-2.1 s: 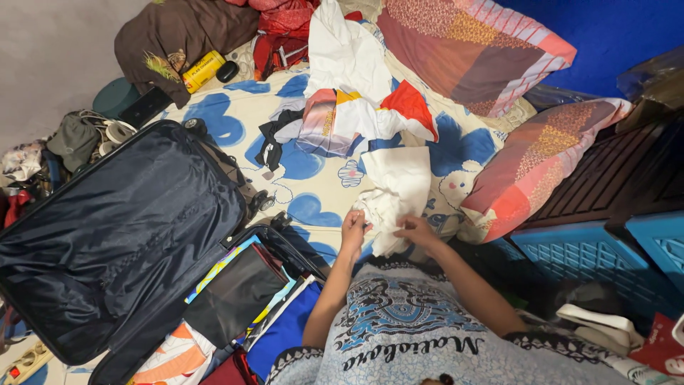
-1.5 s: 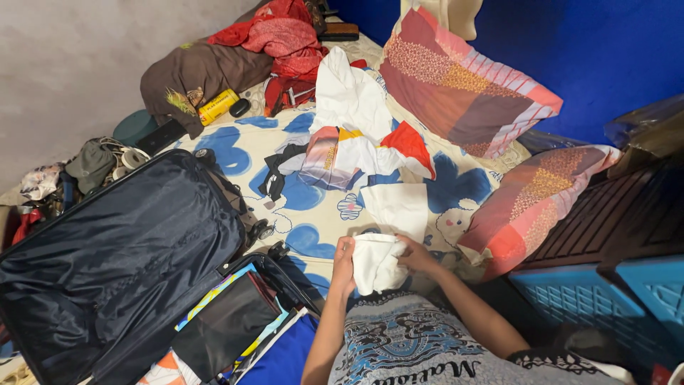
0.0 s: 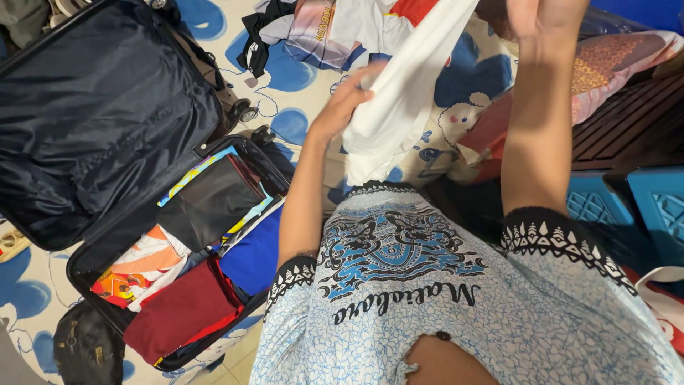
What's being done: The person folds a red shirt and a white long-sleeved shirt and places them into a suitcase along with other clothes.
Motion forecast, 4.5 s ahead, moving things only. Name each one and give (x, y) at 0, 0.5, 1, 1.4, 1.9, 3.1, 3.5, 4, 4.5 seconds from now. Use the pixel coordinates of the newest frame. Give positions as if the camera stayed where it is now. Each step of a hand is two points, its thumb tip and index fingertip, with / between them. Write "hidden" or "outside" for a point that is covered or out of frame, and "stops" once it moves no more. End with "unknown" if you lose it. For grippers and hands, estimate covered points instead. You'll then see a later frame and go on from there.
white long-sleeved shirt: (401, 91) (403, 90) (384, 73) (358, 88) (371, 100) (400, 93) (413, 107) (424, 111) (431, 106)
left hand: (373, 96)/(381, 78) (332, 102)/(335, 93) (257, 81)/(257, 66) (293, 112)/(291, 100) (333, 175)/(347, 160) (223, 152)/(228, 151) (262, 161)/(263, 159) (348, 164)/(349, 158) (374, 170)/(379, 164)

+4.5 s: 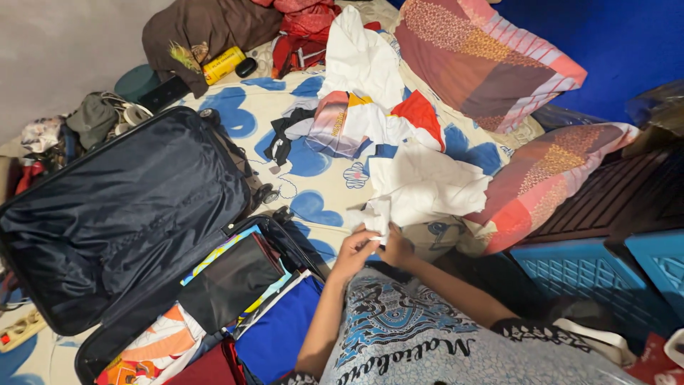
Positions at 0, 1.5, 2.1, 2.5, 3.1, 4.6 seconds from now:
white long-sleeved shirt: (422, 187) (430, 208) (396, 209) (378, 227) (374, 236) (389, 242)
left hand: (377, 244)/(380, 239) (385, 205)/(386, 201) (349, 193)/(356, 187) (342, 240)/(342, 244) (352, 234)/(344, 220) (384, 231)/(383, 224)
right hand: (375, 247)/(375, 225) (439, 155)/(430, 155) (449, 208)/(439, 207) (399, 224)/(405, 195) (394, 238)/(391, 232) (395, 216)/(392, 212)

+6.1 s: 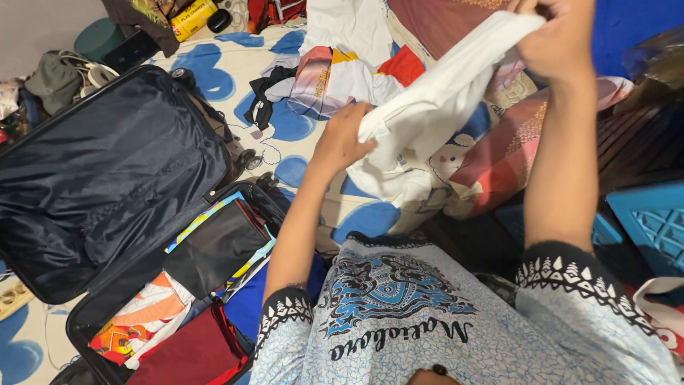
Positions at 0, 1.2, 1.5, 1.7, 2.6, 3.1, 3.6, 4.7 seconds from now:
white long-sleeved shirt: (422, 123) (413, 165) (425, 155) (397, 157) (367, 143) (355, 122) stops
left hand: (376, 140)/(369, 112) (273, 170)/(278, 167) (257, 206)/(256, 178) (256, 172)/(253, 159) (253, 107)/(251, 106) (297, 157)/(278, 146) (310, 179)/(298, 180) (328, 188)/(307, 182)
right hand: (520, 26)/(528, 30) (561, 122)/(562, 112) (600, 90)/(606, 83) (557, 92)/(571, 87) (459, 55)/(465, 57) (416, 136)/(420, 116) (414, 154)/(428, 151) (437, 154)/(443, 147)

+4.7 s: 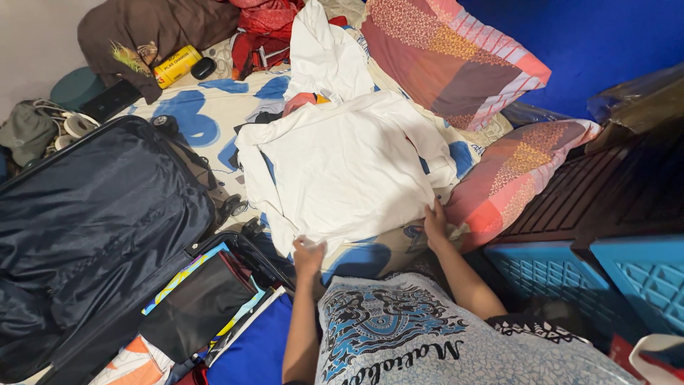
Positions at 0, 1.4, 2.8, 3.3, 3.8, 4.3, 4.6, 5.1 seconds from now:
white long-sleeved shirt: (344, 171) (347, 165) (347, 187) (354, 189) (359, 183) (357, 189) (358, 184) (362, 178)
left hand: (323, 243)/(301, 237) (291, 240)/(284, 235) (302, 270)/(306, 265) (335, 267)/(325, 245) (359, 246)/(358, 237) (328, 184)/(322, 170) (301, 136)/(293, 128) (308, 126)/(303, 116)
right hand: (426, 205)/(431, 197) (434, 201)/(434, 187) (441, 235)/(442, 236) (432, 230)/(436, 230) (435, 183)/(441, 182) (469, 146)/(476, 144) (514, 130)/(522, 128) (522, 137)/(527, 136)

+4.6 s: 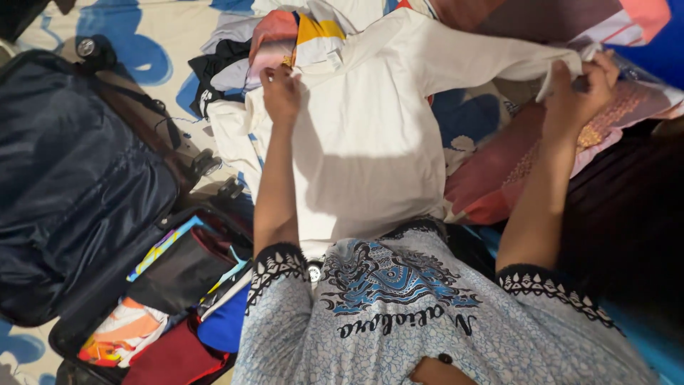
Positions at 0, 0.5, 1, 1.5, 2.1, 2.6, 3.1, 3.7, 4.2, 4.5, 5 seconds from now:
white long-sleeved shirt: (363, 134) (369, 129) (357, 123) (343, 126) (345, 124) (353, 122) (352, 128) (349, 134) (357, 134) stops
left hand: (296, 76)/(286, 66) (303, 66)/(296, 52) (422, 167)/(406, 132) (388, 175)/(386, 157) (371, 168)/(370, 163) (375, 181)/(375, 164) (384, 185)/(380, 178) (371, 173)/(369, 183) (367, 177)/(373, 179) (364, 178)/(369, 180) (312, 194)/(298, 189)
right hand: (559, 70)/(571, 68) (568, 79)/(575, 78) (420, 135)/(426, 122) (406, 145)/(399, 144) (394, 161)/(389, 161) (404, 161)/(393, 162) (391, 160)/(391, 160) (373, 179)/(379, 168) (371, 194)/(371, 175) (371, 188)/(370, 175) (363, 192)/(358, 184)

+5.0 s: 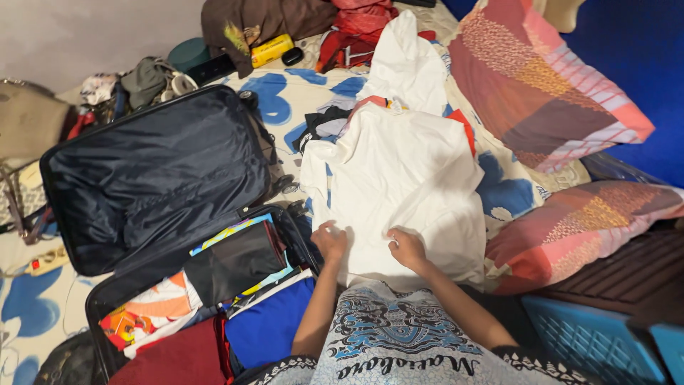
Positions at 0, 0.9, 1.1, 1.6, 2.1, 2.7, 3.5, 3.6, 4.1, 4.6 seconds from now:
left hand: (345, 232)/(333, 223) (331, 231)/(329, 233) (325, 230)/(322, 235) (311, 223)/(313, 222) (356, 223)/(354, 212) (359, 232)/(361, 224) (348, 226)/(342, 223) (345, 224)/(340, 229) (326, 220)/(318, 208) (326, 214)/(321, 203)
right hand: (392, 242)/(389, 233) (386, 249)/(387, 245) (385, 246)/(387, 243) (390, 231)/(393, 230) (385, 221)/(384, 202) (375, 232)/(371, 207) (393, 208)/(384, 192) (394, 208)/(385, 191) (406, 220)/(408, 199) (396, 218)/(394, 197)

